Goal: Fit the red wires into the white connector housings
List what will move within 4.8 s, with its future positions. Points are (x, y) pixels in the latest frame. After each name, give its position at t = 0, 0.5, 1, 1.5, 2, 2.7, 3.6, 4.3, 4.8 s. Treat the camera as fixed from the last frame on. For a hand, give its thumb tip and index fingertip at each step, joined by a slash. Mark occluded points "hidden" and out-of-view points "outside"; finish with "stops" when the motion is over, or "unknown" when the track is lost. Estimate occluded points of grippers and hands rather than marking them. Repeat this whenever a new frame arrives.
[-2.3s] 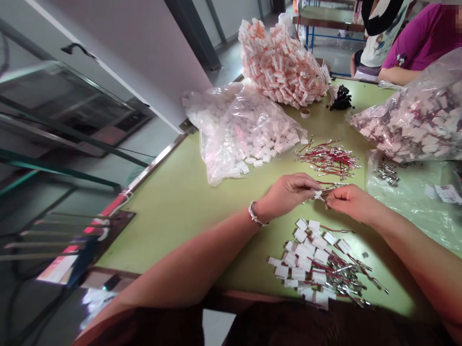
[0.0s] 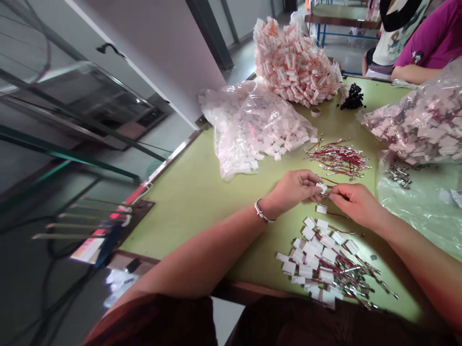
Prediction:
white connector housing: (322, 188) (321, 210) (322, 224) (322, 224) (322, 224) (322, 224) hidden hidden hidden
white connector housing: hidden hidden (279, 158) (312, 179) (316, 182) (325, 194) hidden hidden hidden
white connector housing: hidden hidden hidden hidden hidden hidden hidden (315, 180) (321, 190)
red wire with metal terminals: (335, 193) (340, 213) (343, 231) (343, 231) (343, 231) hidden hidden hidden hidden
red wire with metal terminals: hidden hidden (330, 187) (336, 188) (334, 189) (337, 199) hidden hidden hidden
red wire with metal terminals: hidden hidden hidden hidden hidden hidden (332, 181) (336, 186) (334, 195)
left hand: (324, 188)/(321, 185) (304, 171)/(304, 165) (283, 161)/(284, 154) (308, 177)/(312, 174) (315, 183)/(317, 179) (326, 195)/(327, 192) (268, 157)/(274, 156) (315, 181)/(319, 176) (321, 192)/(326, 187)
right hand: (331, 196)/(336, 206) (330, 213)/(334, 223) (336, 190)/(336, 195) (338, 192)/(337, 196) (334, 196)/(337, 203) (331, 201)/(336, 211) (340, 188)/(339, 192) (337, 191)/(335, 196) (333, 200)/(336, 210)

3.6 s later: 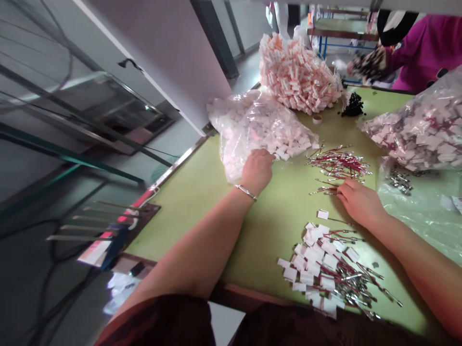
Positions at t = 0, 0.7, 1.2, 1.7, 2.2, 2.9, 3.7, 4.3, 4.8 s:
white connector housing: hidden (316, 187) (323, 196) (326, 204) hidden hidden hidden hidden hidden
white connector housing: hidden hidden hidden hidden hidden (287, 159) (320, 186) (324, 194) (321, 202)
red wire with metal terminals: (334, 187) (337, 193) (335, 201) (334, 205) hidden hidden hidden hidden hidden
red wire with metal terminals: hidden hidden hidden hidden (338, 189) (339, 180) (331, 198) (337, 200) (337, 208)
left hand: (271, 164)/(277, 163) (316, 188)/(320, 183) (322, 198)/(327, 194) (328, 204)/(331, 201) (286, 161)/(289, 159) (283, 164)/(290, 157) (320, 183)/(320, 183) (324, 193)/(325, 189) (307, 174)/(309, 170)
right hand: (341, 195)/(340, 198) (338, 198)/(337, 203) (334, 207)/(338, 216) (332, 206)/(337, 215) (338, 192)/(336, 196) (342, 185)/(340, 187) (332, 202)/(337, 212) (334, 201)/(340, 211) (329, 212)/(333, 222)

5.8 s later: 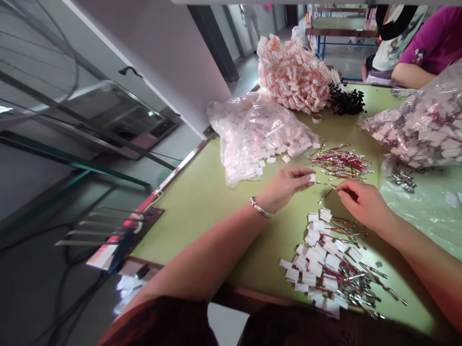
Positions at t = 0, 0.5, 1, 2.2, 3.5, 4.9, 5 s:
white connector housing: (312, 178) (324, 189) (325, 193) (326, 212) (326, 212) hidden hidden
white connector housing: hidden hidden hidden (294, 168) (323, 191) (327, 208) (327, 208)
red wire with metal terminals: (335, 187) (336, 196) (344, 205) (345, 220) (345, 220) hidden hidden
red wire with metal terminals: hidden hidden hidden (333, 186) (337, 193) (346, 217) (346, 217)
left hand: (311, 177)/(313, 173) (323, 189)/(327, 183) (327, 195)/(331, 192) (294, 170)/(298, 167) (323, 192)/(324, 187) (274, 167)/(279, 169) (275, 168)/(280, 169)
right hand: (340, 194)/(339, 197) (336, 198)/(338, 206) (333, 200)/(342, 206) (335, 189)/(331, 191) (335, 198)/(338, 207) (339, 189)/(338, 192) (341, 190)/(341, 193)

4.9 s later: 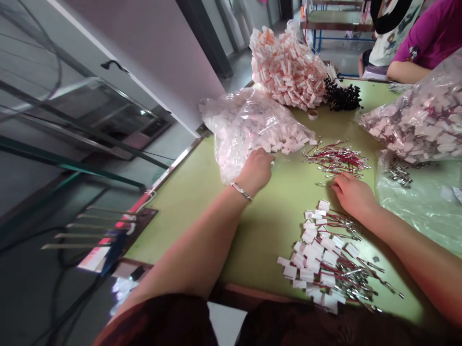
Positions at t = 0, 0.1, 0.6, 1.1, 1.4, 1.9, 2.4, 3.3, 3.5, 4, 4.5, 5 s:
white connector housing: (272, 162) (274, 164) (313, 182) (318, 184) (320, 181) (324, 196) (323, 204) hidden hidden hidden hidden hidden
red wire with metal terminals: (329, 185) (335, 182) (329, 194) (330, 192) (342, 194) (335, 201) (342, 216) hidden hidden hidden hidden hidden
red wire with metal terminals: hidden hidden hidden hidden hidden hidden hidden (342, 180) (338, 188) (355, 180) (360, 204) (360, 204)
left hand: (270, 165)/(275, 166) (271, 165)/(276, 167) (315, 177)/(318, 175) (318, 180)/(321, 179) (321, 180)/(320, 178) (328, 197)/(323, 195) (321, 204)/(319, 204) (338, 214)/(336, 219) (337, 229)/(330, 240) (348, 187)/(358, 178) (355, 193)/(345, 197) (336, 223)/(330, 230)
right hand: (336, 186)/(335, 189) (338, 187)/(338, 189) (330, 198)/(335, 208) (329, 195)/(339, 207) (333, 187)/(338, 197) (327, 201)/(335, 210) (340, 193)/(344, 203) (351, 177)/(348, 180) (350, 183)/(349, 187) (351, 179)/(353, 185) (399, 159)/(402, 170) (398, 178)/(396, 179)

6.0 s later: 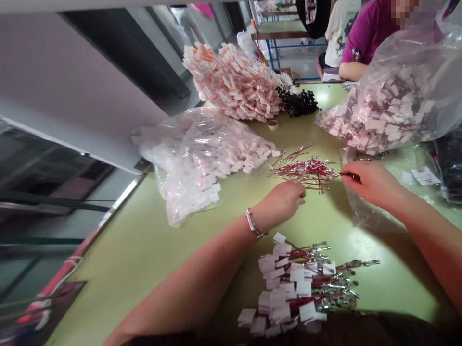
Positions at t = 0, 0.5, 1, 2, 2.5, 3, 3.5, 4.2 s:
red wire with metal terminals: (303, 198) (298, 201) (312, 189) (319, 199) (302, 219) stops
red wire with metal terminals: hidden hidden hidden hidden hidden (308, 178) (292, 155) (315, 181)
small metal clip: (341, 175) (325, 189) (320, 187) (323, 199) (320, 225) stops
small metal clip: hidden hidden hidden hidden hidden (354, 163) (349, 163) (324, 184)
left hand: (303, 201)/(301, 204) (296, 207)/(291, 210) (313, 190)/(315, 195) (319, 200)/(318, 203) (305, 182)/(303, 183) (307, 179)/(310, 180) (288, 152)/(287, 154) (317, 185)/(318, 195)
right hand: (344, 178)/(341, 182) (335, 190)/(329, 194) (327, 192)/(323, 195) (325, 205)/(330, 214) (360, 168)/(360, 168) (355, 166)/(353, 167) (353, 166)/(349, 167) (330, 190)/(323, 191)

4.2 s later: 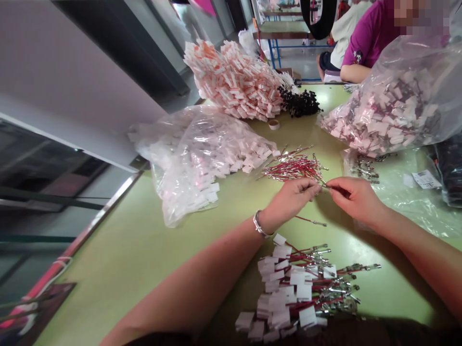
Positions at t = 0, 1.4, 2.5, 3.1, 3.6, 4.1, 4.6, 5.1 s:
red wire with metal terminals: (318, 183) (312, 229) stops
red wire with metal terminals: hidden (299, 172) (313, 186) (312, 183) (312, 188) (318, 193) (314, 216) (314, 216)
small metal clip: (326, 185) (329, 214) (329, 214) (329, 214) (329, 214) hidden hidden hidden
small metal clip: hidden hidden (327, 183) (324, 184) (325, 188) (325, 192) (334, 213) (334, 213)
left hand: (319, 187)/(320, 196) (304, 171)/(305, 174) (316, 186)/(313, 188) (320, 185)/(320, 192) (325, 191)/(324, 196) (318, 194)/(321, 200) (301, 168)/(307, 165) (306, 175)/(307, 183)
right hand: (331, 191)/(325, 192) (361, 173)/(362, 173) (333, 188)/(324, 189) (329, 189)/(321, 185) (329, 186)/(326, 186) (325, 192)/(326, 196) (333, 188)/(327, 192) (361, 172)/(361, 177)

